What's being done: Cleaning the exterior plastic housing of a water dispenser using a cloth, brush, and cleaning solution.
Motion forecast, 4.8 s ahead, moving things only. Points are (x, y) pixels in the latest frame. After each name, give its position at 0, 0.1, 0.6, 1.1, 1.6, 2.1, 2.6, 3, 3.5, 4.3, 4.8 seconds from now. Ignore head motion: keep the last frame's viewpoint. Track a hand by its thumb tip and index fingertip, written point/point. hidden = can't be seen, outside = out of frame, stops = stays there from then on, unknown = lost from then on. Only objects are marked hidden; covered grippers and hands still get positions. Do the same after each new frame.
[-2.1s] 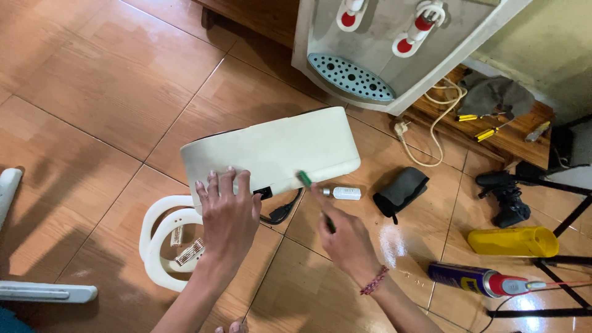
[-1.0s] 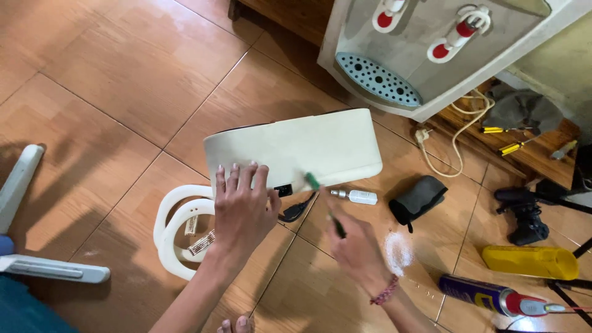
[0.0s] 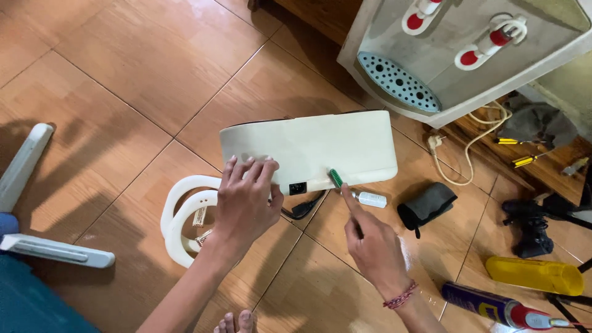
green toothbrush: (347, 199) (340, 201) (330, 204) (306, 208) (302, 204) (282, 207) (277, 209) (285, 205) (289, 197) (274, 194) (248, 196)
left hand: (270, 184)/(273, 166) (270, 183)/(272, 165) (269, 180)/(270, 166) (256, 188)/(270, 166) (225, 192)/(227, 157) (219, 193)/(223, 159) (215, 193)/(220, 161) (209, 197)/(215, 163) (209, 198)/(212, 162) (205, 198)/(209, 165) (205, 199)/(210, 167)
right hand: (349, 223)/(343, 185) (344, 225)/(337, 186) (337, 229)/(329, 190) (315, 228)/(304, 193) (311, 227)/(297, 189) (297, 227)/(278, 191) (291, 231)/(274, 194) (299, 227)/(279, 191) (305, 219)/(283, 184) (293, 220)/(265, 184) (267, 220)/(242, 185)

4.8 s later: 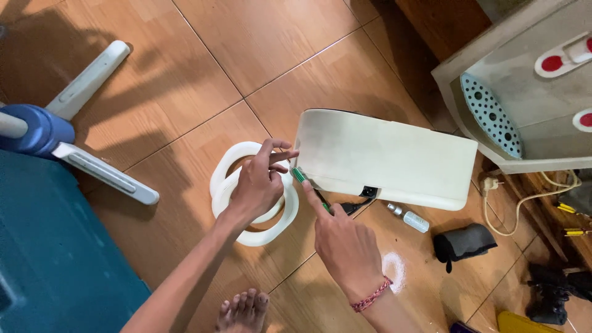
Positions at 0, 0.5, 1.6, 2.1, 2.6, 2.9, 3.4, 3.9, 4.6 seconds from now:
green toothbrush: (314, 191) (316, 187) (278, 204) (283, 188) (288, 179) (288, 183) (277, 188) (279, 185) (277, 202)
left hand: (269, 177)/(286, 149) (264, 173)/(279, 143) (282, 171)/(283, 167) (293, 179)/(293, 171) (297, 167)/(298, 161) (300, 177)/(297, 164) (286, 181)/(286, 172) (288, 177)/(286, 169) (284, 179)/(283, 174)
right hand: (323, 221)/(312, 179) (333, 224)/(312, 176) (313, 197)/(315, 172) (327, 193)/(325, 162) (328, 190)/(326, 162) (330, 192)/(325, 160) stops

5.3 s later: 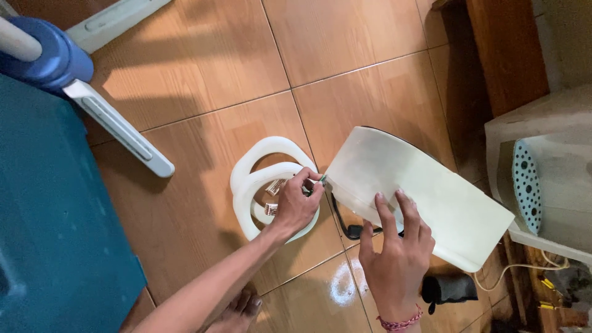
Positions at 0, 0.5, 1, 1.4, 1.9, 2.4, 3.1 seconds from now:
green toothbrush: (308, 191) (316, 188) (324, 190) (321, 189) (311, 181) stops
left hand: (320, 185)/(321, 183) (330, 180)/(332, 178) (332, 183)/(336, 180) (332, 182)/(333, 181) (323, 175)/(322, 174) (324, 175)/(324, 176) (324, 183)/(323, 183)

